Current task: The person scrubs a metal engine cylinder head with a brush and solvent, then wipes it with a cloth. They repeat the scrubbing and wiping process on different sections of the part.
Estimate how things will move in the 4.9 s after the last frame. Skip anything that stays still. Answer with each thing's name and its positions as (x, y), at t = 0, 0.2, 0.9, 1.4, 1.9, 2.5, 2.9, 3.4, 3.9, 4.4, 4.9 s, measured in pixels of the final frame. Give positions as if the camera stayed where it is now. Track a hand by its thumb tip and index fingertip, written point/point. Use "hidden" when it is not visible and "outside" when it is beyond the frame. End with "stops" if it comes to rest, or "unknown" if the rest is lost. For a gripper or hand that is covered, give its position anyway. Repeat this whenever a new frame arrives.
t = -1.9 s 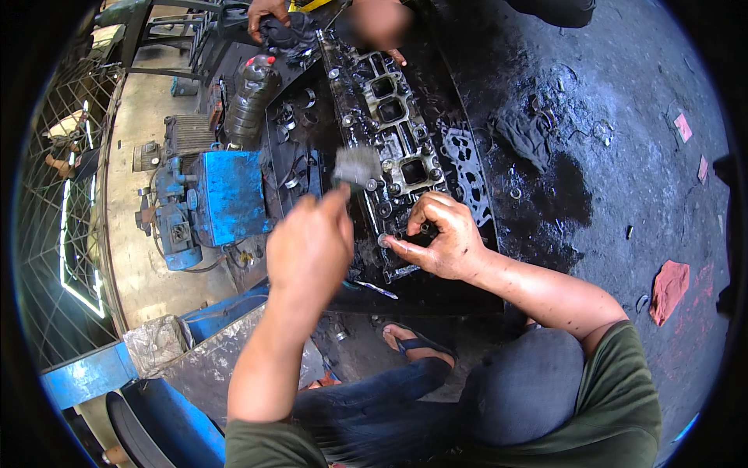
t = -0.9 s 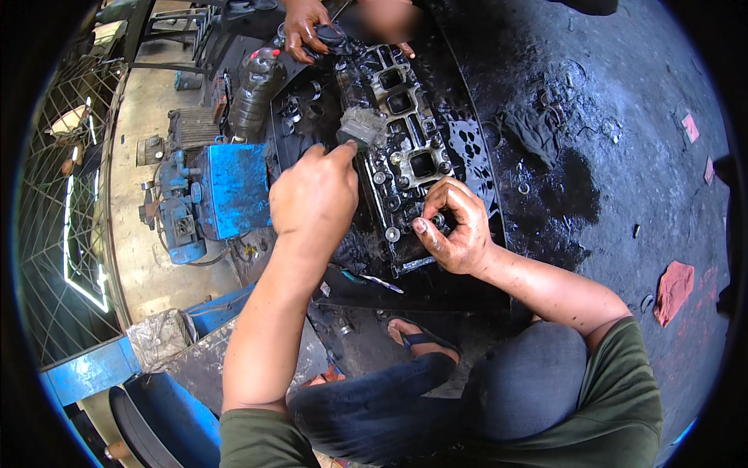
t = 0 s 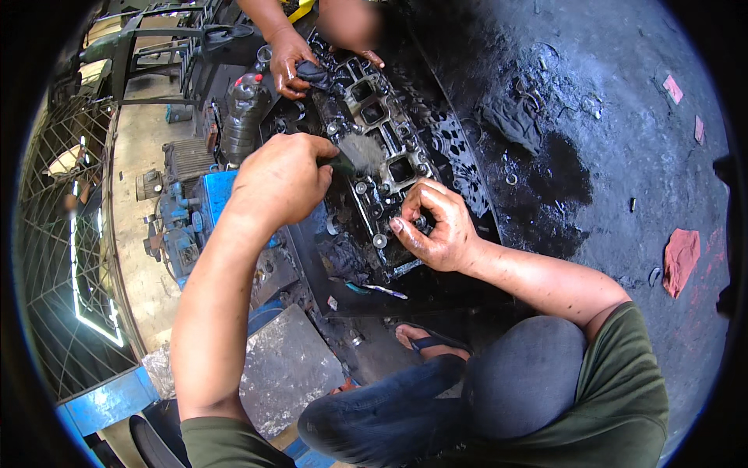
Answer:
paintbrush with yellow-tipped green handle: (341, 161) (365, 131) (370, 130) (380, 123) (391, 124) (368, 131) (364, 291) (328, 259) (338, 150) (340, 152) (335, 187)
metal engine cylinder head: (374, 150) (377, 150) (381, 148) (388, 152) (394, 153) (379, 160) (369, 153) (371, 156) (372, 154) (369, 158) (371, 150)
left hand: (326, 172)/(326, 153) (345, 158)/(345, 153) (358, 151)/(354, 143) (361, 144)/(363, 139) (364, 147)/(359, 150) (365, 142)/(353, 140) (358, 301)/(357, 294) (322, 280)/(318, 260) (319, 168)/(325, 160) (326, 164)/(330, 155) (322, 191)/(325, 182)
right hand: (389, 225)/(410, 221) (389, 227)/(410, 222) (391, 226)/(410, 223) (390, 227)/(410, 222) (389, 227)/(410, 224) (390, 222)/(411, 220) (403, 218)/(423, 219) (408, 219)/(416, 202) (407, 213)/(416, 190) (404, 218)/(418, 174) (392, 227)/(412, 178)

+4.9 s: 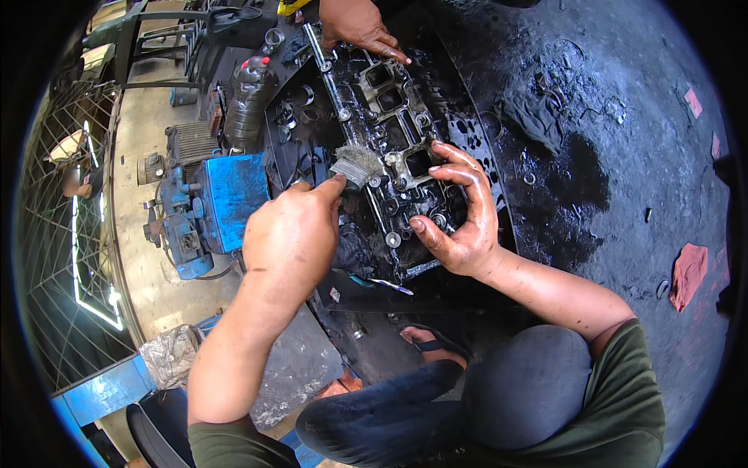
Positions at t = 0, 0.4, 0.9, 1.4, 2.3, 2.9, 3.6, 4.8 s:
paintbrush with yellow-tipped green handle: (346, 179) (350, 180) (346, 106) (351, 90) (320, 81) (321, 117) (321, 128) (347, 184)
left hand: (331, 183)/(335, 173) (333, 196)/(335, 182) (329, 111)/(334, 111) (316, 94)/(316, 96) (314, 95)/(314, 92) (316, 125)/(315, 122) (308, 141)/(303, 134) (342, 199)/(342, 182)
right hand: (407, 225)/(433, 173) (412, 220)/(434, 173) (410, 222)/(432, 176) (407, 222)/(430, 178) (406, 224)/(429, 178) (406, 230)/(429, 181) (413, 222)/(436, 181) (435, 220)/(437, 172)

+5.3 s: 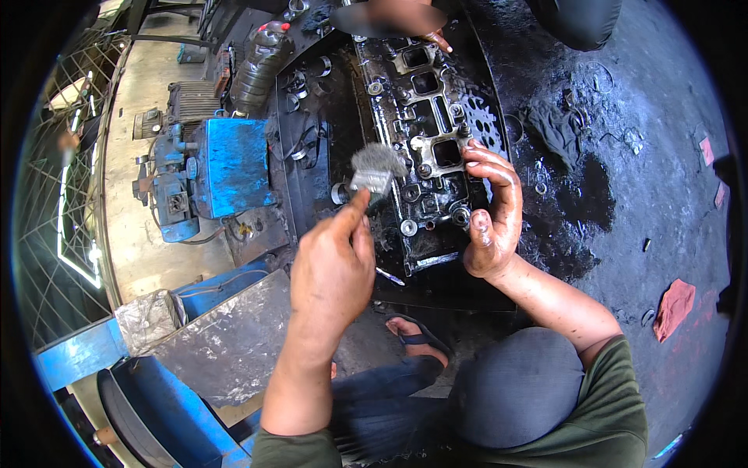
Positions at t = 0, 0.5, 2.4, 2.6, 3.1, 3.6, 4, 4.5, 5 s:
paintbrush with yellow-tipped green handle: (367, 193) (369, 166) (385, 233) (376, 196) (369, 166) (364, 164) (419, 289) (370, 257) (432, 254)
metal engine cylinder head: (416, 126) (418, 128) (417, 128) (416, 131) (414, 128) (411, 135) (417, 148) (423, 141) (427, 141)
left hand: (360, 218)/(363, 198) (367, 177)/(372, 166) (380, 252)/(378, 226) (373, 220)/(368, 200) (368, 188)/(365, 169) (358, 190)/(355, 172) (420, 296)/(418, 285) (349, 293)/(361, 264) (403, 280)/(438, 257)
right hand: (466, 218)/(468, 167) (470, 217)/(469, 163) (483, 220)/(471, 163) (486, 221)/(472, 163) (487, 220)/(472, 163) (490, 211)/(472, 153) (517, 195)/(479, 127) (510, 209)/(488, 146) (516, 203)/(480, 146)

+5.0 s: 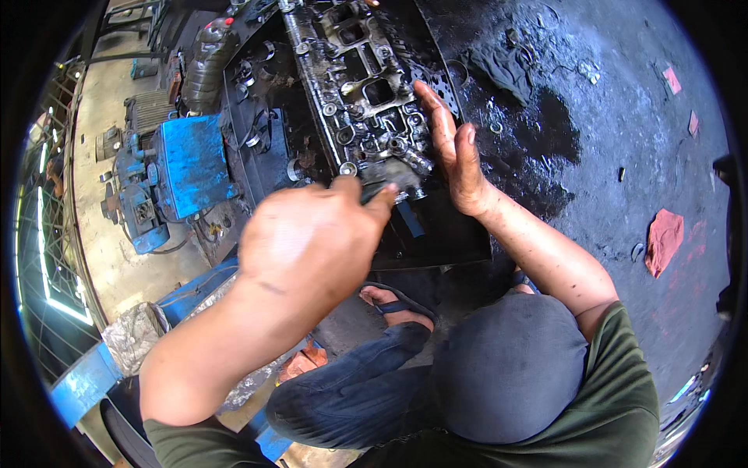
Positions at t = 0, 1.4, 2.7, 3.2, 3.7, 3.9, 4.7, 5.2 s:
paintbrush with yellow-tipped green handle: (374, 191) (377, 186) (367, 219) (291, 166) (291, 165) (310, 202) (312, 207) (284, 135)
left hand: (345, 222)/(383, 195) (352, 229)/(363, 222) (364, 229)/(365, 219) (291, 185)/(290, 172) (286, 189)/(285, 177) (295, 211)/(295, 198) (301, 218)/(308, 208) (283, 157)/(281, 143)
right hand: (458, 126)/(417, 84) (448, 114)/(408, 95) (419, 134)/(441, 127) (401, 117)/(417, 118) (385, 136)/(395, 129) (389, 145)/(396, 125) (405, 148)/(409, 118) (405, 151)/(408, 117)

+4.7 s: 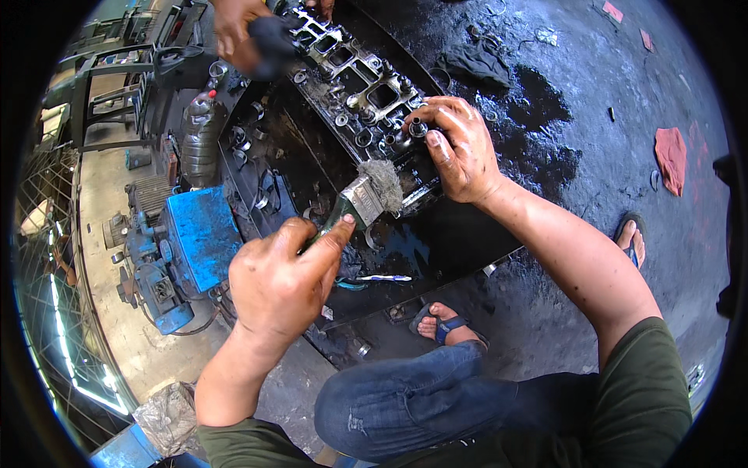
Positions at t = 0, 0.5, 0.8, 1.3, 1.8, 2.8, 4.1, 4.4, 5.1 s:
paintbrush with yellow-tipped green handle: (346, 214) (302, 150) (369, 124) (370, 131) (280, 186) (339, 111) (367, 72) (333, 71) (293, 110)
metal engine cylinder head: (356, 99) (353, 96) (361, 99) (362, 91) (356, 94) (363, 94) (378, 95) (369, 89) (363, 93)
left hand: (336, 229)/(343, 215) (305, 172)/(300, 159) (352, 144)/(353, 125) (348, 134)/(344, 128) (277, 200)/(272, 187) (328, 99)/(340, 114) (384, 61)/(367, 72) (362, 41)/(350, 63) (284, 50)/(288, 80)
right hand: (421, 139)/(415, 116) (422, 141)/(414, 112) (427, 130)/(450, 77) (416, 137)/(456, 81) (432, 136)/(427, 102) (434, 133)/(435, 114) (423, 139)/(424, 115) (425, 141)/(428, 110) (423, 141)/(426, 109)

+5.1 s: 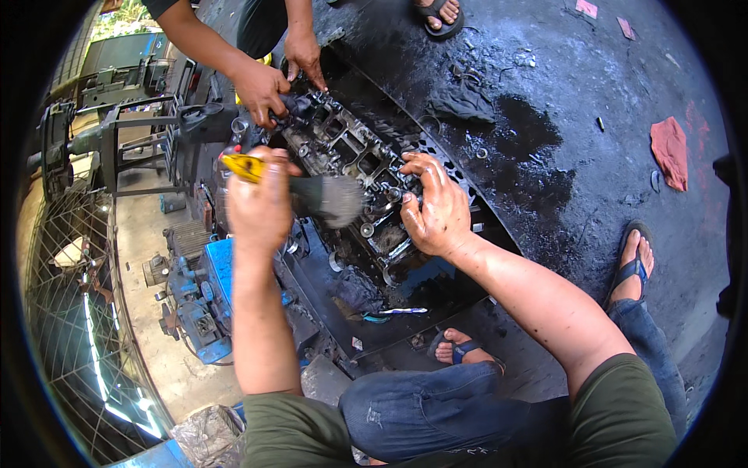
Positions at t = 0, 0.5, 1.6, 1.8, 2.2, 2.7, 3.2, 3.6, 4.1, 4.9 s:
paintbrush with yellow-tipped green handle: (297, 190) (341, 178) (320, 159) (318, 150) (313, 146) (277, 202) (448, 289) (289, 221) (321, 164) (320, 174)
left hand: (281, 142)/(289, 164) (349, 161)/(343, 173) (318, 127)/(317, 141) (309, 110)/(316, 123) (311, 110)/(322, 124) (219, 193)/(252, 201) (449, 284)/(452, 284) (261, 228)/(274, 218) (321, 151)/(322, 163) (324, 160)/(320, 172)
right hand: (408, 197)/(407, 168) (411, 192)/(410, 164) (414, 190)/(410, 165) (412, 192)/(407, 174) (388, 199)/(392, 184) (391, 195)/(394, 178) (400, 190)/(403, 178) (394, 196)/(399, 181) (391, 199)/(397, 186) (399, 196)/(399, 182)

